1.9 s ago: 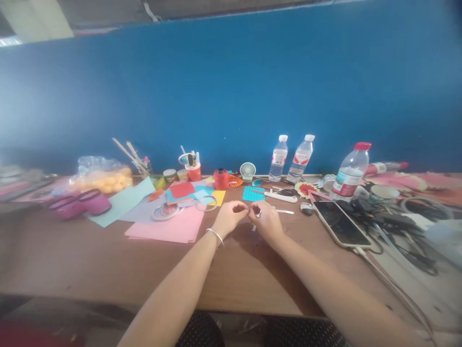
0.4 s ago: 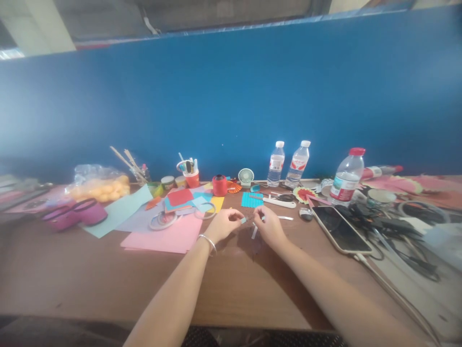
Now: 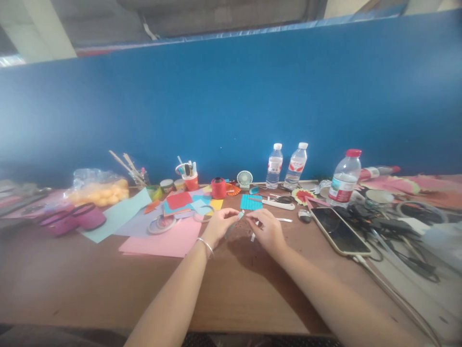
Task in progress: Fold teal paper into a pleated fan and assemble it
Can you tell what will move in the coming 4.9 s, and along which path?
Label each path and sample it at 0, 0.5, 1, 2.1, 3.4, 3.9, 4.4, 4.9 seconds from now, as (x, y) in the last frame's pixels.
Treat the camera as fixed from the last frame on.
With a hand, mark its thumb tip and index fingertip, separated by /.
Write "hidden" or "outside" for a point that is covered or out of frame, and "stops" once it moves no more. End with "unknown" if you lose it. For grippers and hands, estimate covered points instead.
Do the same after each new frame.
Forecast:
teal pleated paper: (251, 202) (251, 202) (251, 202) (251, 202) (251, 202) (251, 202) (251, 202) (239, 223)
light blue paper strip: (239, 219) (242, 219) (244, 220) (243, 217) (229, 220) (229, 221) (225, 216) (222, 213)
left hand: (240, 217)/(241, 216) (242, 219)/(243, 216) (242, 221)/(243, 220) (241, 219)/(241, 217) (227, 215)/(230, 211) (228, 214)/(231, 210) (222, 210)/(224, 206) (217, 208)/(219, 204)

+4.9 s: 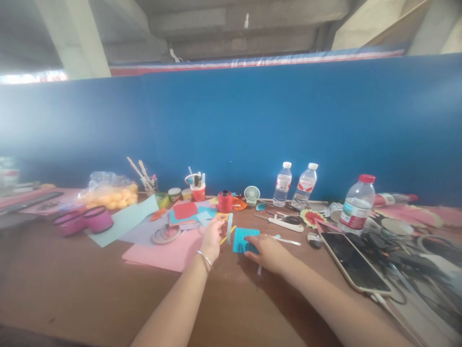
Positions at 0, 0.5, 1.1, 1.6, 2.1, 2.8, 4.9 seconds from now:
teal pleated paper: (246, 241) (250, 260) (250, 284) (250, 291) (254, 290) (254, 290) (265, 284)
light blue paper strip: (230, 227) (234, 227) (236, 227) (238, 228) (248, 225) (253, 247) (257, 269)
left hand: (225, 222)/(227, 218) (225, 221)/(228, 216) (227, 222)/(231, 215) (228, 222)/(232, 215) (235, 221)/(241, 211) (237, 250)/(245, 256) (247, 300)/(257, 292)
right hand: (248, 255)/(246, 241) (272, 256)/(272, 262) (248, 295)/(248, 274) (254, 304)/(252, 287) (253, 222)/(250, 226) (256, 244)/(261, 248) (256, 268)/(255, 272)

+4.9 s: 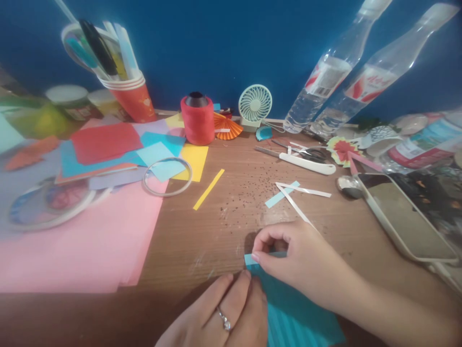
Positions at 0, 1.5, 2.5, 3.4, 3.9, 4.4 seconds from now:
teal pleated paper: (292, 308) (294, 310) (284, 286) (259, 236) (255, 238) (253, 238)
light blue paper strip: (263, 257) (263, 255) (258, 234) (247, 195) (244, 195) (243, 193)
left hand: (251, 329)/(266, 300) (255, 323)/(265, 298) (259, 310)/(252, 282) (240, 191)/(234, 193) (235, 192)/(233, 195) (237, 197)/(234, 191)
right hand: (261, 255)/(260, 263) (262, 254)/(260, 264) (259, 226)/(257, 222) (260, 195)/(256, 187) stops

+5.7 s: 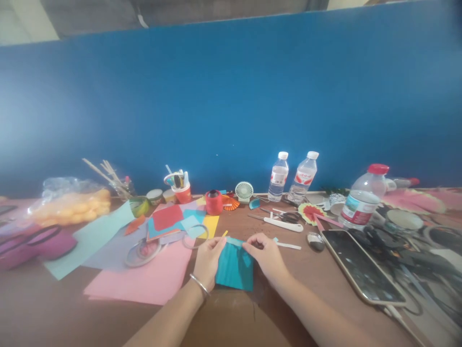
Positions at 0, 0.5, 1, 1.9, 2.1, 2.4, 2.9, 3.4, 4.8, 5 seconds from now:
left hand: (226, 240)/(230, 242) (224, 239)/(228, 241) (223, 241)/(225, 250) (229, 244)/(229, 251) (228, 244)/(225, 254) (227, 243)/(225, 253) (226, 244)/(220, 255) (227, 243)/(223, 254) (229, 241)/(225, 253) (228, 240)/(226, 251)

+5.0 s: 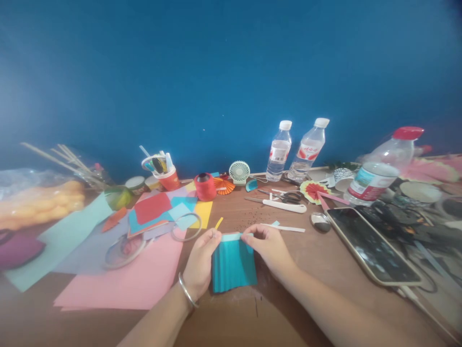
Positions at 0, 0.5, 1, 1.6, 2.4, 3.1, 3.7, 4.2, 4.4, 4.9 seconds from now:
teal pleated paper: (234, 264) (235, 264) (237, 262) (232, 255) (237, 273) (235, 277) (235, 282) (234, 286) (234, 286) (230, 278)
light blue paper strip: (231, 237) (231, 238) (232, 236) (231, 230) (229, 242) (226, 247) (219, 258) (216, 264) (216, 264) (212, 256)
left hand: (222, 233)/(220, 245) (222, 234)/(221, 245) (221, 234)/(221, 245) (214, 230)/(218, 238) (229, 241)/(228, 243) (230, 242)/(231, 246) (231, 244)/(231, 248) (231, 245)/(231, 247) (232, 246)/(232, 247) (223, 236)/(225, 244)
right hand: (243, 236)/(245, 239) (245, 236)/(245, 240) (245, 236)/(246, 236) (243, 239)/(246, 233) (239, 245)/(240, 236) (237, 246)/(238, 242) (234, 252)/(236, 245) (233, 255)/(235, 247) (233, 254)/(236, 248) (235, 250)/(237, 252)

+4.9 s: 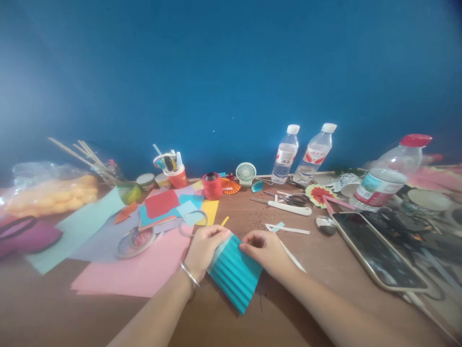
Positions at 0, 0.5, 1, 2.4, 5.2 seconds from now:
teal pleated paper: (236, 272) (231, 240) (243, 228) (241, 282) (238, 303)
light blue paper strip: (219, 251) (212, 236) (224, 218) (231, 302) (236, 328)
light blue paper strip: (277, 227) (277, 227) hidden (266, 236) (259, 253)
left hand: (230, 232)/(232, 240) (214, 219)/(218, 219) (220, 223)/(222, 215) (230, 249)/(231, 245) (219, 231)/(221, 224)
right hand: (241, 246)/(242, 249) (245, 238)/(244, 238) (260, 223)/(257, 224) (269, 238)/(261, 231) (271, 247)/(258, 242)

